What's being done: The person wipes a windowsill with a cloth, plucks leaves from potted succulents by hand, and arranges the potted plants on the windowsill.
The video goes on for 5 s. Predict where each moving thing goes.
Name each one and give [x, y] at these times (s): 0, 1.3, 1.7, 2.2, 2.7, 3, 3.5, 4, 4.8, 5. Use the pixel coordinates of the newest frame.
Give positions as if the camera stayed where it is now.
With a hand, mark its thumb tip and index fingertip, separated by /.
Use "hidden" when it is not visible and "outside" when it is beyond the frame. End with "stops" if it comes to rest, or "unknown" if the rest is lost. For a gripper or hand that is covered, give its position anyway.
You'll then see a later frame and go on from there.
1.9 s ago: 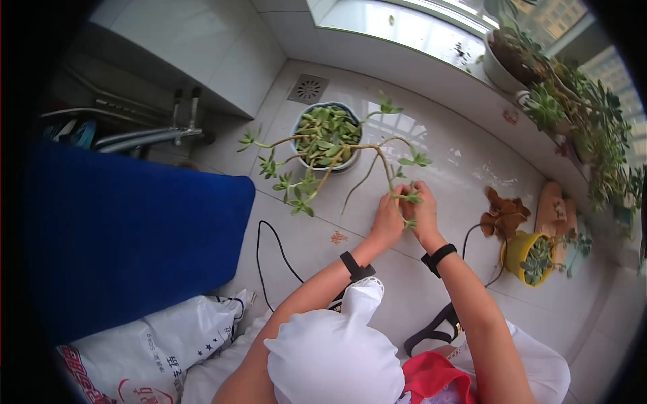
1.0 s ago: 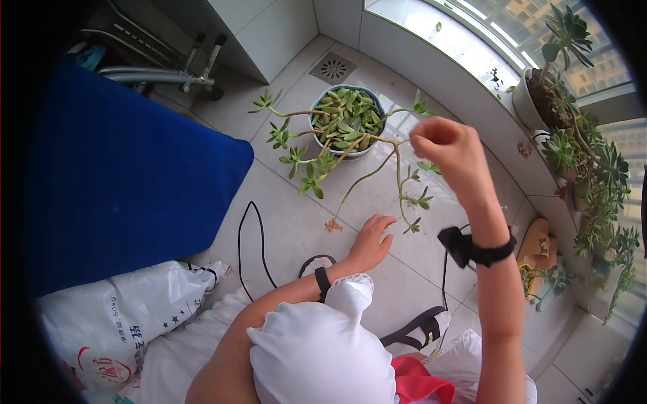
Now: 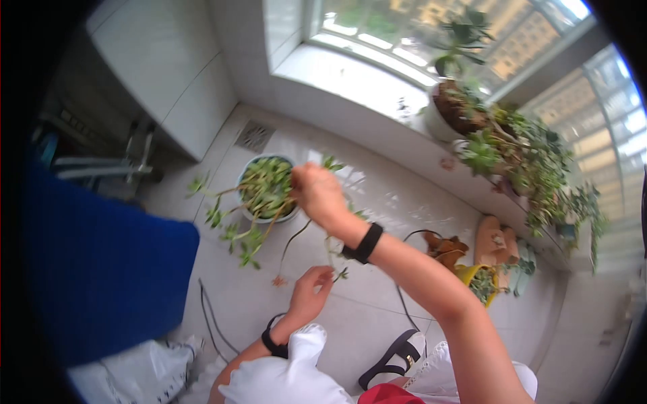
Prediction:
left hand: [330, 281]/[330, 270] [257, 215]/[259, 208] [248, 209]/[256, 203] [255, 211]/[259, 203] [242, 250]/[243, 247] [219, 283]/[224, 279] [491, 31]/[469, 29] [381, 47]/[373, 46] [378, 72]/[368, 60] [378, 86]/[372, 74]
right hand: [295, 192]/[299, 184] [304, 289]/[302, 285] [278, 232]/[295, 219] [389, 291]/[374, 263] [415, 211]/[415, 190] [413, 152]/[424, 121] [417, 156]/[421, 122] [420, 158]/[427, 121] [413, 159]/[424, 122] [413, 159]/[425, 123]

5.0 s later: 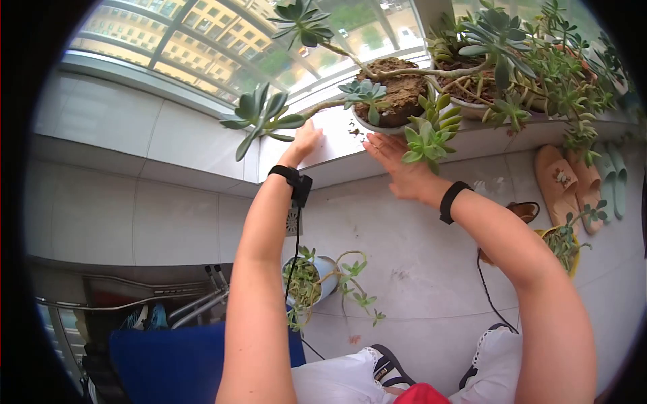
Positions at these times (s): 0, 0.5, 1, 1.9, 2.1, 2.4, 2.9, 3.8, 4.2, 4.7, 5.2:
brown cloth: [522, 212] [522, 212] [522, 212] [461, 255] [419, 320] [371, 391] outside [261, 162] [277, 148] [328, 179] [263, 139]
left hand: [324, 131]/[316, 121] [377, 134]/[382, 124] [355, 150]/[342, 132] [366, 361]/[371, 328] [371, 312]/[371, 277] [395, 374]/[396, 350] [205, 395]/[201, 372] [264, 173]/[254, 162] [282, 144]/[278, 131] [312, 167]/[311, 151] [268, 134]/[256, 132]
right hand: [393, 179]/[368, 143] [406, 175]/[390, 153] [463, 216]/[459, 211] [467, 247]/[459, 248] [433, 308]/[427, 309] outside/[383, 402] [401, 308]/[402, 288] [402, 258]/[395, 217] stops

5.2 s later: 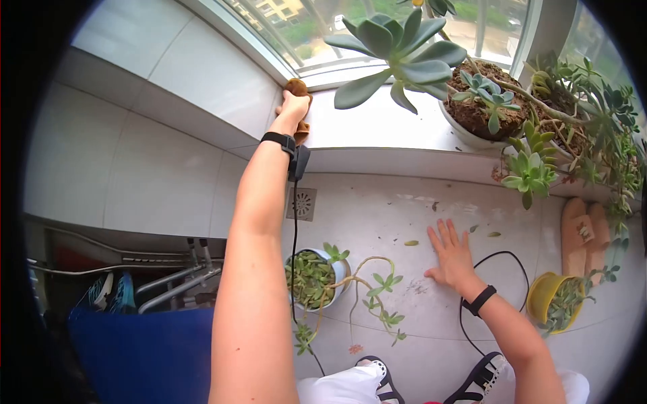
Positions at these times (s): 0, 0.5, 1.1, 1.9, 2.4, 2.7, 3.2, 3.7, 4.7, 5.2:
light blue pot with trailing green succulent: [315, 279] [315, 279] [315, 279] [315, 279] [315, 279] [315, 279] [315, 279] [314, 270] [308, 271] [328, 178]
brown cloth: [297, 104] [320, 83] [386, 113] [466, 248] [464, 274] [456, 302] stops
left hand: [305, 101]/[290, 95] [332, 86]/[308, 88] [430, 106]/[439, 97] [451, 241]/[470, 233] outside unknown
right hand: [428, 274]/[432, 228] [428, 273]/[432, 228] [430, 274]/[433, 229] [431, 278]/[434, 244] [458, 265]/[438, 264] [432, 251]/[436, 237] [399, 248]/[394, 237] [320, 248]/[322, 237] [305, 260]/[313, 248] [356, 161]/[346, 168]

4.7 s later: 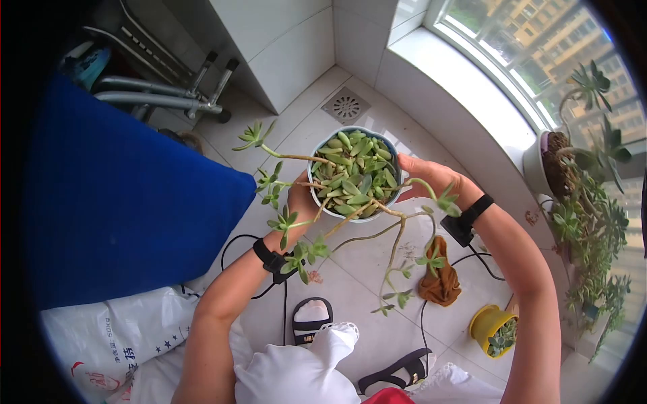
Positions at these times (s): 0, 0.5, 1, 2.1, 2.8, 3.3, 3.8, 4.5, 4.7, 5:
light blue pot with trailing green succulent: [354, 174] [459, 113] [463, 95] [468, 92] [446, 65] [450, 62] [456, 68] stops
left hand: [338, 194]/[329, 170] [422, 115]/[421, 112] [437, 89]/[436, 95] [460, 118]/[441, 93] [443, 82]/[423, 65] [441, 73]/[432, 65] [452, 87]/[438, 74] [439, 146]/[433, 141] [460, 202]/[458, 202] [479, 250]/[465, 239]
right hand: [403, 155]/[377, 155] [519, 125]/[484, 120] [517, 100]/[485, 99] [502, 142]/[488, 118] [457, 103]/[468, 86] [456, 95]/[470, 79] [460, 109]/[476, 88] [462, 193]/[462, 181] [439, 327]/[432, 307] outside/[450, 394]

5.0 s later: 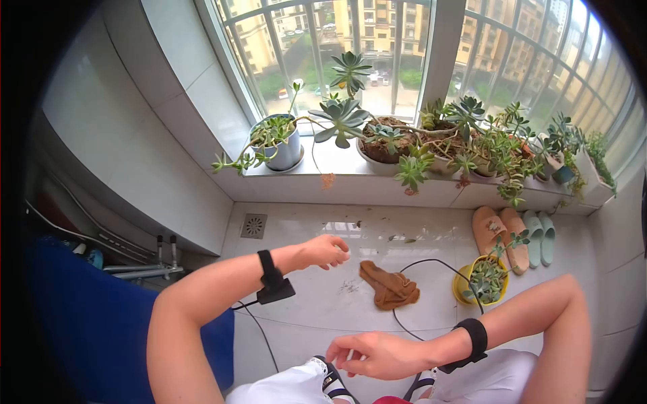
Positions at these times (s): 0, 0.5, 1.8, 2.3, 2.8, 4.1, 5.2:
pale pot with long-stemmed blue-green rosette succulent: [385, 142] [385, 142] [385, 142] [385, 142] [385, 142] [385, 144] [379, 160]
left hand: [348, 254]/[345, 251] [295, 176]/[265, 170] [293, 162]/[265, 163] [292, 170]/[268, 161] [294, 193]/[284, 193] [363, 151]/[367, 150] [351, 165]/[354, 161]
right hand: [345, 365]/[333, 360] [343, 396]/[331, 393] [327, 349]/[327, 350] [320, 352]/[315, 350] [339, 391]/[326, 385] [403, 184]/[406, 162] [396, 179]/[394, 178]

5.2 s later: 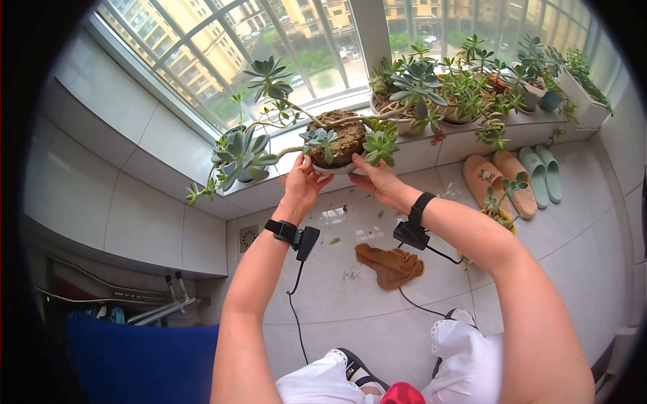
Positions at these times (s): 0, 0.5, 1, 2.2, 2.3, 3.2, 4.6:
pale pot with long-stemmed blue-green rosette succulent: [337, 141] [330, 145] [308, 204] [309, 267] stops
left hand: [308, 156]/[312, 150] [297, 164]/[301, 154] [275, 232]/[278, 219] [291, 285]/[291, 274] [291, 294]/[291, 285] [296, 307]/[300, 301] [301, 303]/[301, 295]
right hand: [354, 156]/[357, 155] [349, 167]/[362, 152] [330, 237]/[333, 204] [324, 289]/[328, 274] [325, 296]/[328, 290] [310, 306]/[313, 289] [311, 305]/[311, 284]

